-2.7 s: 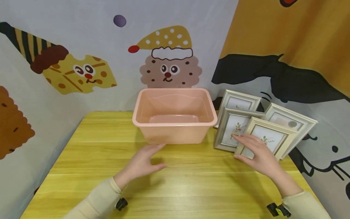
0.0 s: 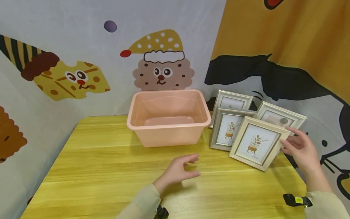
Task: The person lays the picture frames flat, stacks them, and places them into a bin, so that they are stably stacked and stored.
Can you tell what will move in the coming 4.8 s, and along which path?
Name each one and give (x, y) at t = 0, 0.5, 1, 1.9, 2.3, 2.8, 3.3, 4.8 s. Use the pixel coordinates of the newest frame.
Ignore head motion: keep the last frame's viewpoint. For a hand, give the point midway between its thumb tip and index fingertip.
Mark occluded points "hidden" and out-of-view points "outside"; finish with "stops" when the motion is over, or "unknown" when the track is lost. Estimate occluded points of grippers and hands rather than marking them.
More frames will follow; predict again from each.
light wood picture frame: (258, 144) (265, 145) (281, 146) (268, 146) (244, 146) (222, 147) (208, 144) (192, 144)
left hand: (201, 164) (207, 160) (210, 155) (213, 146) (202, 145) (193, 147) (194, 153) (164, 148)
right hand: (286, 134) (297, 138) (319, 138) (299, 135) (270, 134) (245, 135) (232, 133) (216, 141)

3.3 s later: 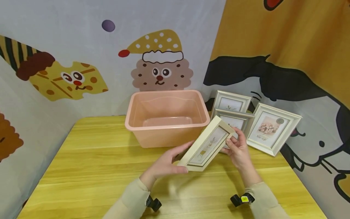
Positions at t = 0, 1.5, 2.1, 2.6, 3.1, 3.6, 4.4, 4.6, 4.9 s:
light wood picture frame: (207, 145) (191, 145) (182, 155) (176, 163) (175, 165) stops
left hand: (193, 154) (163, 150) (155, 149) (151, 150) stops
right hand: (231, 134) (215, 142) (206, 148) (200, 157) (198, 160) (197, 162) (196, 161) (198, 161) (204, 156)

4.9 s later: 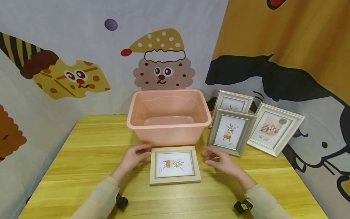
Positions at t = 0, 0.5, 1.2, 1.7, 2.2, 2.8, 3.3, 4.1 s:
silver-gray picture frame: (230, 132) (230, 132) (230, 132) (230, 132) (230, 132) (230, 132) (230, 132) (239, 138)
left hand: (151, 151) (155, 150) (165, 148) (171, 149) (182, 154) (191, 156) (194, 157) (204, 146)
right hand: (205, 156) (213, 150) (235, 135) (252, 129) (262, 124) (257, 119) (253, 119) (267, 126)

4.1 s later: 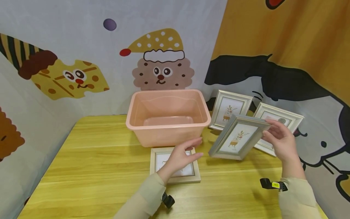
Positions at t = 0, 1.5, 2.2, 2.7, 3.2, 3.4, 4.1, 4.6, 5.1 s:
silver-gray picture frame: (238, 138) (234, 143) (227, 143) (226, 143) (221, 141) (217, 141) (205, 143) (196, 149) (186, 156)
left hand: (204, 146) (215, 148) (216, 152) (213, 157) (202, 156) (196, 155) (180, 148) (169, 146) (160, 147)
right hand: (266, 126) (256, 129) (251, 129) (250, 129) (247, 130) (244, 132) (233, 136) (222, 141) (213, 146)

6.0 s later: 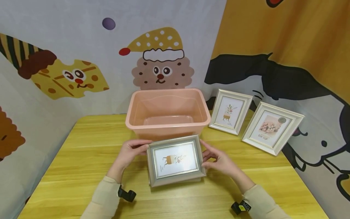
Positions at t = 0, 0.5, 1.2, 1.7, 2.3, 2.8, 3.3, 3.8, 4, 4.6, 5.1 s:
left hand: (150, 144) (148, 144) (150, 148) (151, 150) (151, 151) (152, 152) (150, 151) (159, 153) (163, 153) (175, 154) (183, 158)
right hand: (202, 153) (199, 156) (198, 156) (198, 157) (198, 158) (199, 157) (212, 147) (237, 136) (250, 131) (284, 113) (300, 111)

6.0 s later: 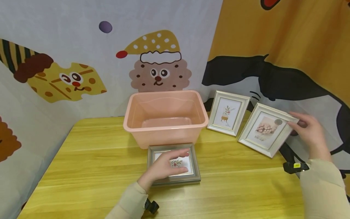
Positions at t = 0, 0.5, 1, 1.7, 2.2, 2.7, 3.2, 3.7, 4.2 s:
white frame with pink flower picture: (266, 130) (263, 133) (261, 136) (257, 141) (249, 143) (243, 143) (236, 138) (231, 137) (223, 137)
left hand: (190, 160) (200, 157) (208, 154) (213, 147) (217, 143) (221, 149) (219, 155) (212, 153) (199, 148)
right hand: (292, 117) (290, 119) (290, 122) (286, 126) (272, 128) (266, 127) (261, 125) (257, 125) (249, 129)

